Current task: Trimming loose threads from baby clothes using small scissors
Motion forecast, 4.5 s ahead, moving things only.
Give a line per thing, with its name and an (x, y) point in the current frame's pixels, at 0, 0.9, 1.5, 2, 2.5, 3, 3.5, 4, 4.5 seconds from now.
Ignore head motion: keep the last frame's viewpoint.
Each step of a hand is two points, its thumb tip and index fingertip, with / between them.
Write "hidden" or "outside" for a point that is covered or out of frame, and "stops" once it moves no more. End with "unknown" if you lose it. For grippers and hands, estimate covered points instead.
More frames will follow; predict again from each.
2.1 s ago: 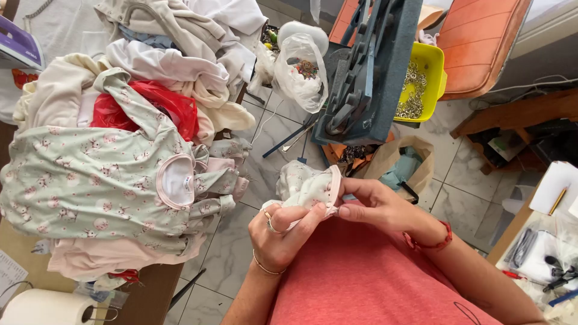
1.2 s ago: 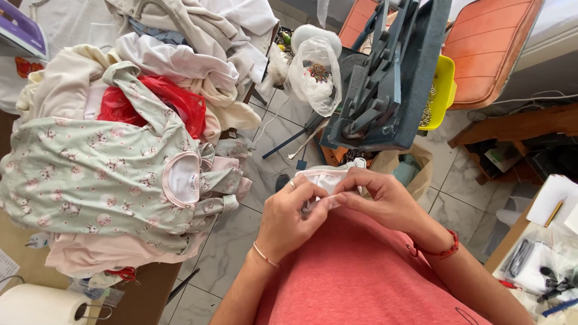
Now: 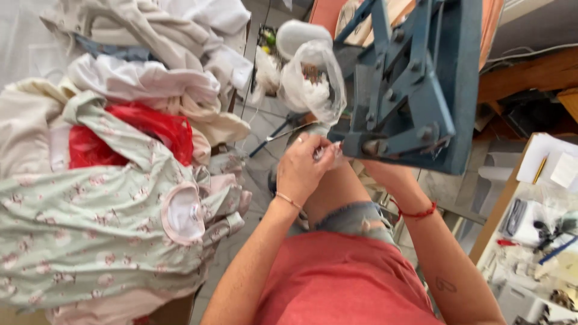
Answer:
green floral baby onesie with pink trim: (331, 153) (327, 151) (337, 171) (356, 185) (324, 188) (308, 177) (273, 184) (267, 177) (184, 232)
left hand: (333, 148)/(328, 147) (339, 160)/(326, 143) (356, 208)/(345, 200) (408, 261)/(417, 247) (379, 292)/(386, 288) (273, 289)/(277, 280) (183, 299)/(182, 289) (172, 297)/(154, 294) outside
right hand: (380, 166)/(370, 158) (353, 153)/(355, 160) (376, 222)/(376, 205) (417, 244)/(422, 234) (388, 266)/(380, 267) (288, 266)/(285, 265) (195, 285)/(194, 285) (176, 273)/(168, 278) (126, 295)/(73, 234)

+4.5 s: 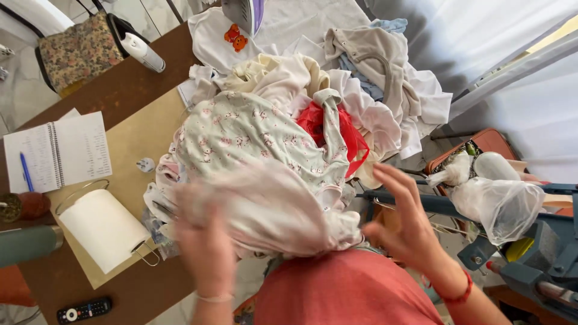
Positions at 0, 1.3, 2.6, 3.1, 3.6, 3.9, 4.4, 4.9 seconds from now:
green floral baby onesie with pink trim: (271, 209) (289, 224) stops
bunch of cream baby clothes: (275, 77) (266, 91) outside (291, 106) (238, 173) (256, 172) stops
cream baby onesie with colorful print: hidden hidden hidden hidden (205, 117) (211, 113) (211, 113) (229, 110)
small green-handled thread snips: hidden hidden hidden hidden (206, 262) (238, 263) (288, 266) (335, 268)
left hand: (228, 205)/(219, 229) (281, 152)/(258, 123) (269, 147)/(248, 122) (317, 252)/(318, 236) (219, 279)/(223, 278) (229, 252)/(224, 250) (234, 313)/(221, 308) (225, 139)/(202, 129)
right hand: (362, 232)/(373, 176) (303, 92)/(301, 55) outside unknown

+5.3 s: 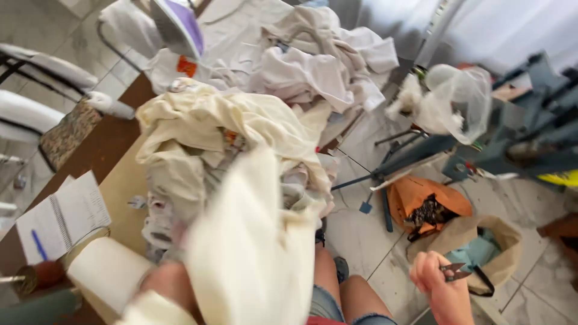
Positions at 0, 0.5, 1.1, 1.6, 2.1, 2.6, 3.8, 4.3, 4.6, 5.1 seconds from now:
cream baby onesie with colorful print: (253, 248) (390, 243) (377, 320) outside (361, 310) (373, 324) (363, 304) (348, 283) (345, 280) (349, 301)
small green-handled thread snips: (453, 271) (417, 288) (412, 319) outside (387, 311) outside (372, 320) (265, 255) (293, 301) (390, 308)
left hand: (291, 278)/(286, 280) (396, 268)/(401, 252) (380, 315)/(378, 297) (367, 313)/(366, 309) (360, 301)/(355, 294) (379, 309)/(372, 306) (362, 292)/(355, 297) (342, 272)/(339, 277) (346, 274)/(346, 275) (348, 285)/(348, 293)
right hand: (421, 256)/(426, 283) (414, 269)/(409, 273) (396, 324)/outside outside (372, 312)/(379, 319) outside (364, 320)/(362, 319) (246, 282)/(252, 281) (273, 305)/(282, 306) (358, 301)/(370, 319)

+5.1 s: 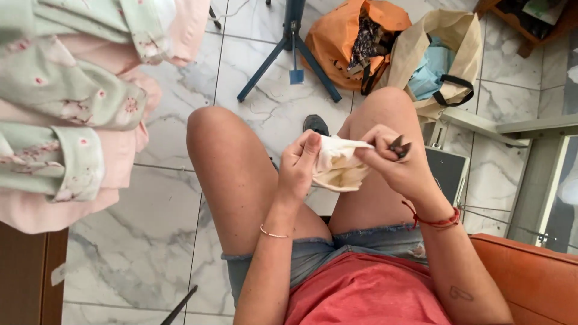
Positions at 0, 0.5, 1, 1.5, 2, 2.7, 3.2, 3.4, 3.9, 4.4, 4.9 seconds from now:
cream baby onesie with colorful print: (339, 162) (346, 164) (359, 166) (375, 168) (377, 162) (377, 162) (383, 136) (378, 140) (350, 136) (330, 130) (335, 128)
small green-handled thread snips: (397, 149) (399, 156) (408, 133) (410, 134) (422, 129) (419, 129) (434, 142) (430, 147) (426, 141) (368, 160) (365, 157)
left hand: (320, 139)/(329, 155) (322, 144)/(327, 146) (331, 142)/(345, 135) (391, 170)/(390, 154) (275, 90)/(273, 91) (330, 112)/(329, 114) (383, 154)/(364, 167) (364, 145)/(362, 160) (331, 141)/(348, 142) (325, 137)/(339, 138) (330, 139)/(344, 141)
right hand: (354, 152)/(393, 165) (357, 166)/(397, 166) (384, 150)/(377, 143) (385, 149)/(379, 144) (392, 142)/(393, 137) (392, 138)/(382, 132) (406, 137)/(421, 151) (400, 146)/(417, 158) (403, 136)/(418, 146) (355, 163)/(364, 158) (352, 158)/(360, 155)

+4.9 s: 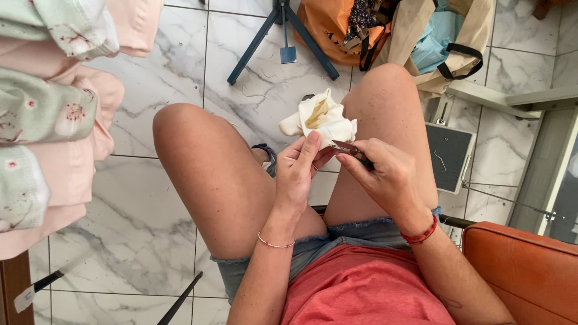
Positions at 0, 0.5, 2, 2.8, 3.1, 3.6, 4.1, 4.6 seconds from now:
cream baby onesie with colorful print: (321, 121) (317, 124) (325, 122) (327, 132) (329, 136) (332, 141) (332, 142) (318, 136)
small green-handled thread snips: (354, 153) (362, 152) (379, 145) (368, 155) (362, 157) (402, 137) (385, 145) (336, 189)
left hand: (315, 133)/(331, 135) (316, 133)/(331, 131) (337, 144)/(344, 152) (323, 145)/(331, 158) (326, 147)/(331, 163) (323, 147)/(333, 154) (308, 142)/(319, 133) (280, 140)/(301, 125)
right hand: (340, 154)/(349, 149) (347, 150)/(352, 151) (349, 138)/(350, 124) (362, 152)/(361, 165) (353, 152)/(357, 169) (374, 124)/(374, 129) (374, 145)/(370, 128) (321, 179)/(330, 182)

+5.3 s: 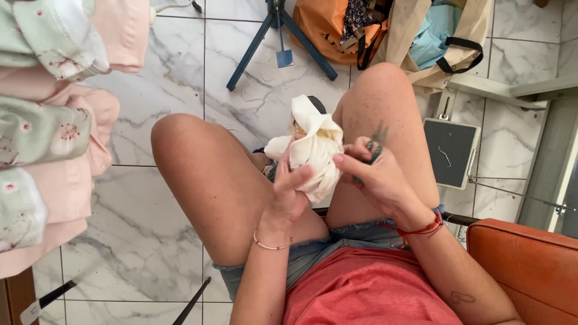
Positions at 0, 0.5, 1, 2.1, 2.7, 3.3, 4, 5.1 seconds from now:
cream baby onesie with colorful print: (314, 152) (312, 136) (307, 143) (406, 162) (399, 158) (405, 155) (411, 160) (407, 157)
small green-handled thread snips: (372, 152) (392, 145) (389, 144) (458, 207) (411, 181) (427, 177) (433, 219) (427, 206)
left hand: (311, 164)/(316, 142) (285, 135)/(290, 134) (285, 139)/(285, 137) (397, 264)/(402, 245) (335, 219)/(321, 203) (370, 198)/(368, 200) (385, 200)/(382, 203) (377, 192)/(371, 174)
right hand: (334, 155)/(365, 160) (355, 149)/(384, 160) (357, 145)/(385, 155) (451, 236)/(447, 231) (386, 192)/(420, 198) (387, 181)/(421, 192) (403, 209)/(423, 222) (411, 199)/(409, 202)

